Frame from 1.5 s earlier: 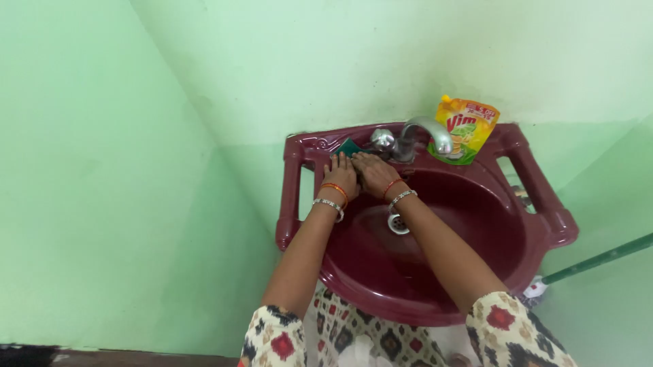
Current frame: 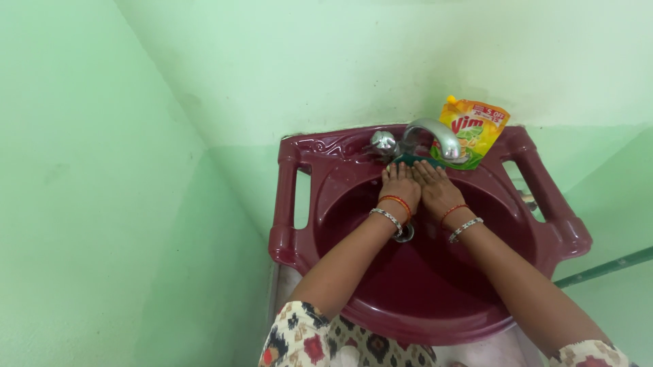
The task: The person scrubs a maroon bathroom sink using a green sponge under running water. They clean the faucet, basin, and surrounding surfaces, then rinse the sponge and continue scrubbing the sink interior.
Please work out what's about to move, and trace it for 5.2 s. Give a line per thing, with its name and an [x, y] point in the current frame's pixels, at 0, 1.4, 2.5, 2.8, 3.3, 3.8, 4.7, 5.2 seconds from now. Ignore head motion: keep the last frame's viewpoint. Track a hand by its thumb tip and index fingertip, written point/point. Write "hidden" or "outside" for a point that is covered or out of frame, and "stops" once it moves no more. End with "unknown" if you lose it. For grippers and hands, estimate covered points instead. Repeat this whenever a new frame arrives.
green scrub sponge: [412, 162] [412, 147] [417, 137] [415, 143] [417, 140] [413, 158] [439, 176] [446, 164]
yellow Vim dish soap pouch: [470, 134] [470, 134] [470, 134] [470, 134] [470, 134] [470, 134] [470, 134] [481, 125]
left hand: [410, 195]/[409, 166] [405, 148]/[403, 126] [406, 133]/[407, 123] [405, 149]/[404, 147] [408, 141]/[408, 131] [401, 157]/[409, 147] [425, 174]/[424, 168] [461, 180]/[433, 164]
right hand: [419, 191]/[412, 167] [410, 163]/[422, 137] [413, 151]/[426, 132] [411, 173]/[415, 144] [417, 149]/[424, 130] [409, 172]/[418, 160] [454, 177]/[457, 169] [489, 141]/[494, 137]

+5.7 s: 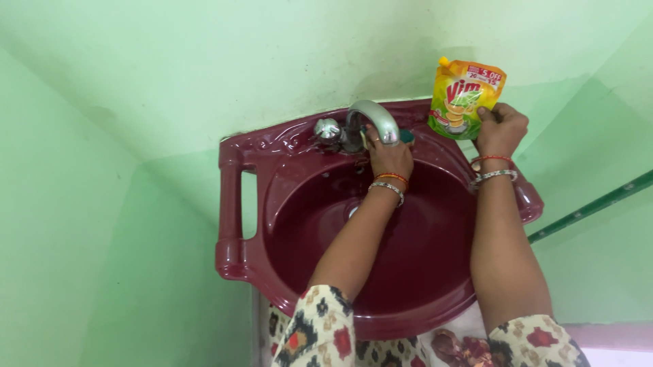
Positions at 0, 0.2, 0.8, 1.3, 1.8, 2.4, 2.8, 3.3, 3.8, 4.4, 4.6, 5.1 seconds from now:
green scrub sponge: [396, 137] [395, 136] [414, 140] [372, 135] [363, 134] [367, 136] [388, 129] [420, 140] [431, 144] [396, 133] [408, 132] [452, 159]
yellow Vim dish soap pouch: [465, 99] [460, 98] [453, 99] [444, 99] stops
left hand: [410, 143]/[392, 143] [409, 139]/[395, 143] [433, 152]/[403, 133] [393, 161]/[384, 144] [385, 172]/[377, 147] [381, 168]/[373, 143] [372, 170]/[366, 140] [411, 178]/[412, 152] [427, 169]/[427, 152] [391, 157]/[389, 130] [405, 170]/[404, 140] [440, 186]/[442, 168]
right hand: [482, 108]/[488, 108] [472, 109]/[479, 116] [453, 122]/[479, 106] [389, 143]/[387, 133] [367, 136]/[356, 123] [368, 144]/[366, 131] [371, 143]/[372, 136] [420, 161]/[414, 144] [434, 168]/[427, 148] [399, 147]/[396, 141] [411, 152]/[409, 135] [447, 185]/[447, 163]

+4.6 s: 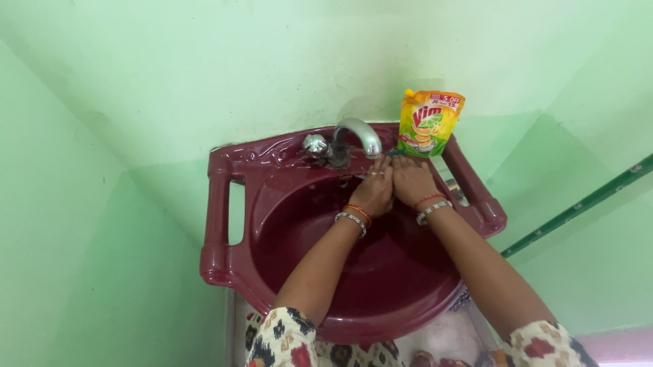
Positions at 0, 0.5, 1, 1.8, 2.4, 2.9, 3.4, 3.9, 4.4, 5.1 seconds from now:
green scrub sponge: [394, 156] [435, 183] [398, 158] [391, 158] [390, 166] [326, 172] [314, 174] [320, 178] [263, 206] [291, 171]
left hand: [390, 193]/[390, 163] [423, 210]/[425, 192] [388, 181]/[390, 163] [382, 187]/[387, 168] [390, 192]/[394, 167] [321, 199]/[323, 180] [320, 192]/[317, 179] [325, 196]/[321, 180] [266, 231]/[264, 220] [276, 194]/[272, 181]
right hand: [397, 175]/[395, 158] [431, 209]/[431, 187] [397, 176]/[395, 158] [389, 177]/[389, 158] [398, 199]/[391, 166] [333, 209]/[326, 176] [327, 204]/[318, 176] [333, 213]/[323, 184] [294, 231]/[267, 214] [287, 190]/[277, 176]

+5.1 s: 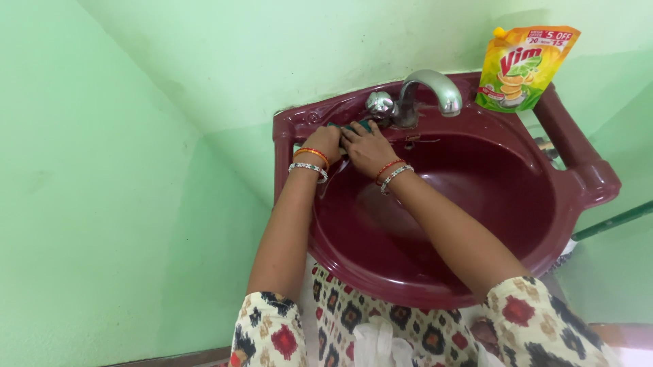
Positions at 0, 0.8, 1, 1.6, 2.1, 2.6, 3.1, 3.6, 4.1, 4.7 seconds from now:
green scrub sponge: [356, 128] [340, 158] [342, 145] [359, 128] [340, 158] [348, 139] [368, 133] [338, 148] [376, 127] [347, 137]
left hand: [341, 152]/[336, 140] [331, 193]/[326, 169] [336, 185]/[333, 158] [351, 158]/[349, 132] [333, 189]/[330, 166] [343, 175]/[341, 145] [362, 153]/[361, 148] [336, 166]/[333, 165] [367, 141]/[365, 136] [341, 159]/[339, 159]
right hand: [351, 149]/[342, 134] [347, 181]/[335, 169] [347, 168]/[336, 155] [359, 153]/[352, 132] [350, 184]/[333, 169] [360, 163]/[345, 147] [379, 156]/[363, 139] [361, 168]/[343, 162] [393, 153]/[376, 143] [372, 158]/[350, 148]

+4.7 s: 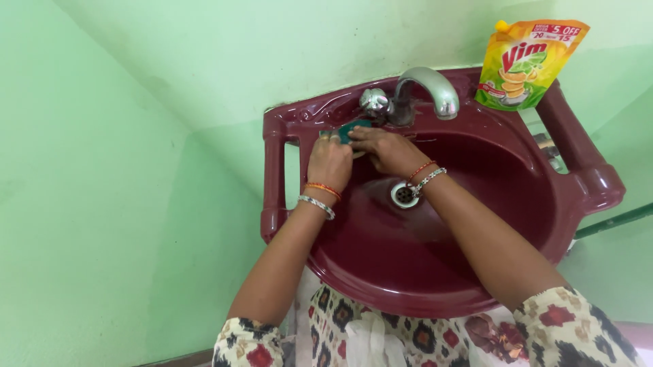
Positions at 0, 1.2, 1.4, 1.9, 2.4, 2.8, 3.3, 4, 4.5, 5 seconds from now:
green scrub sponge: [349, 131] [345, 132] [377, 122] [408, 124] [341, 149] [376, 126] [384, 120] [394, 121] [386, 126] [382, 120]
left hand: [342, 154]/[340, 153] [350, 149]/[349, 129] [387, 140]/[383, 125] [413, 146]/[413, 146] [348, 164]/[347, 160] [378, 141]/[377, 141] [383, 138]/[382, 123] [389, 134]/[390, 121] [379, 129]/[382, 126] [380, 132]/[376, 120]
right hand: [374, 153]/[351, 143] [369, 143]/[356, 132] [398, 134]/[392, 128] [429, 133]/[423, 124] [358, 155]/[351, 146] [394, 138]/[384, 128] [398, 150]/[391, 124] [404, 145]/[398, 127] [389, 149]/[388, 124] [398, 152]/[385, 125]

